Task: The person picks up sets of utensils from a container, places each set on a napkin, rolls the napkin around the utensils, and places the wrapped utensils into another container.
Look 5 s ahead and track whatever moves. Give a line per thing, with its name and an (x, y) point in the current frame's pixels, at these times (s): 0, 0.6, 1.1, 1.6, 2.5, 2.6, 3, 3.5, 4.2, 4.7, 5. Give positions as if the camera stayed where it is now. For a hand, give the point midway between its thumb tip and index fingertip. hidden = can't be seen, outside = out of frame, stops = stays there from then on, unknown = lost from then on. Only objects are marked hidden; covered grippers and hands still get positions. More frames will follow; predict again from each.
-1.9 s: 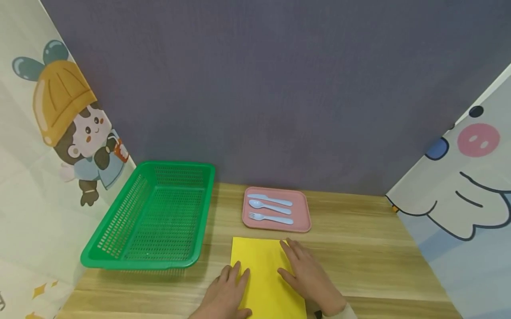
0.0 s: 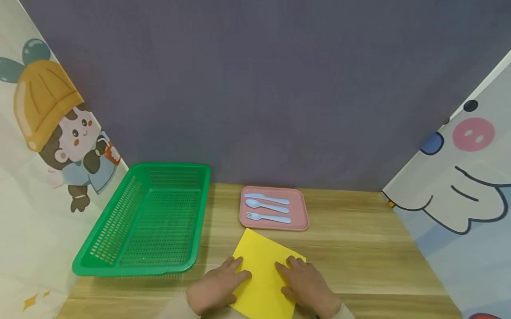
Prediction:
left hand: (245, 292) (242, 287) (244, 288) (248, 291) (246, 294) (246, 295) (246, 296) (244, 283) (244, 249) (247, 235) (247, 234)
right hand: (282, 280) (281, 291) (278, 291) (278, 291) (278, 294) (277, 295) (277, 296) (282, 281) (282, 239) (275, 223) (271, 219)

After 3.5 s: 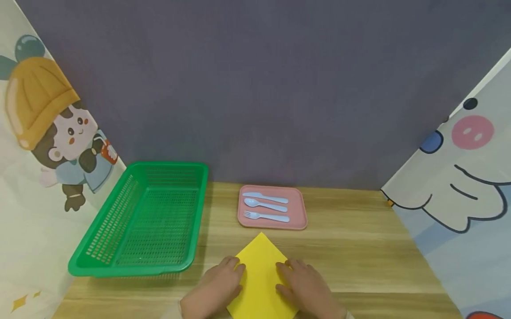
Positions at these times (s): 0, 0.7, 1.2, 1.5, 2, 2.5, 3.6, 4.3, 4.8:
light blue plastic fork: (267, 217) (267, 217) (267, 217) (265, 216) (264, 216) (264, 215) (263, 251) (251, 256) (251, 255)
left hand: (242, 283) (242, 249) (245, 234) (245, 233) (244, 235) (246, 235) (237, 294) stops
right hand: (280, 280) (280, 239) (273, 222) (269, 218) (268, 220) (271, 221) (265, 255) (253, 258) (253, 256)

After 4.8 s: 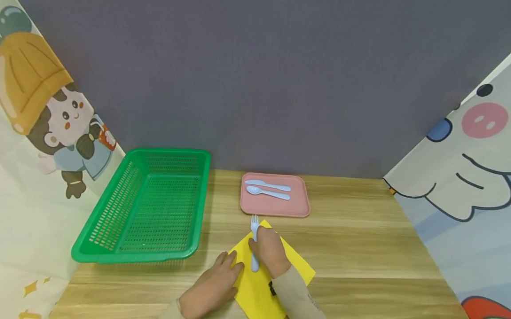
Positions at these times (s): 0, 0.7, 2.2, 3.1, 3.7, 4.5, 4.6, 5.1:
light blue plastic spoon: (267, 193) (267, 193) (267, 193) (266, 193) (267, 194) (274, 209) (277, 215) (272, 235)
left hand: (241, 281) (240, 281) (252, 227) (251, 223) (251, 223) (242, 253) (241, 262) (242, 279)
right hand: (256, 244) (257, 245) (285, 216) (274, 197) (273, 197) (281, 217) (282, 221) (274, 240)

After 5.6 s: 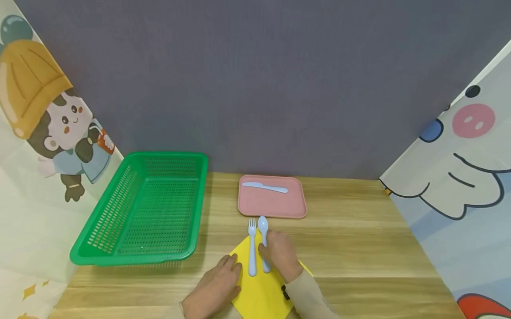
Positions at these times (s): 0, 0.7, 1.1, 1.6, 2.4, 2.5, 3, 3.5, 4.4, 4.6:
left hand: (240, 283) (240, 283) (240, 282) (239, 283) (243, 255) (245, 249) (249, 226) stops
right hand: (267, 250) (264, 250) (264, 249) (264, 249) (269, 244) (270, 240) (277, 205) (274, 187) (272, 190) (274, 192)

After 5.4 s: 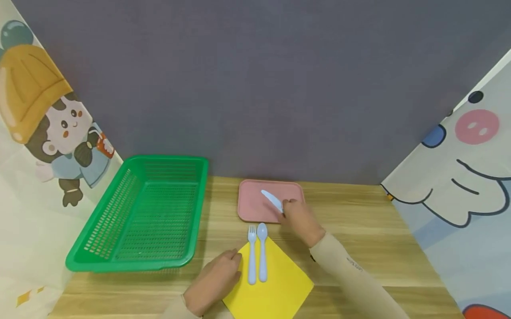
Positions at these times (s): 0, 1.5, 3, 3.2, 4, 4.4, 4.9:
light blue plastic knife: (281, 207) (275, 250) (276, 242) (282, 245) stops
left hand: (241, 270) (240, 279) (240, 280) (239, 280) (231, 304) (235, 313) (237, 311)
right hand: (286, 216) (275, 260) (276, 259) (278, 264) (287, 311) (291, 318) (289, 305)

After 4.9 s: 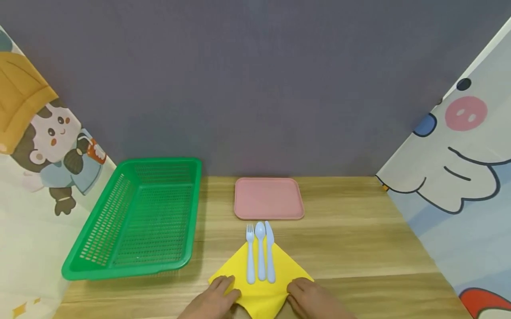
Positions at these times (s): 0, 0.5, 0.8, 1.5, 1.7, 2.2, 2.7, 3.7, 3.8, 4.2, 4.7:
yellow napkin: (262, 280) (262, 278) (262, 273) (260, 265) stops
left hand: (237, 309) (232, 292) (234, 282) (229, 279) (229, 279) (229, 278) (228, 278) (239, 270) (239, 269) (242, 263) (244, 261)
right hand: (289, 300) (291, 290) (293, 280) (291, 272) (290, 270) (288, 267) (288, 265) (280, 262) (279, 262) (269, 256) (264, 255)

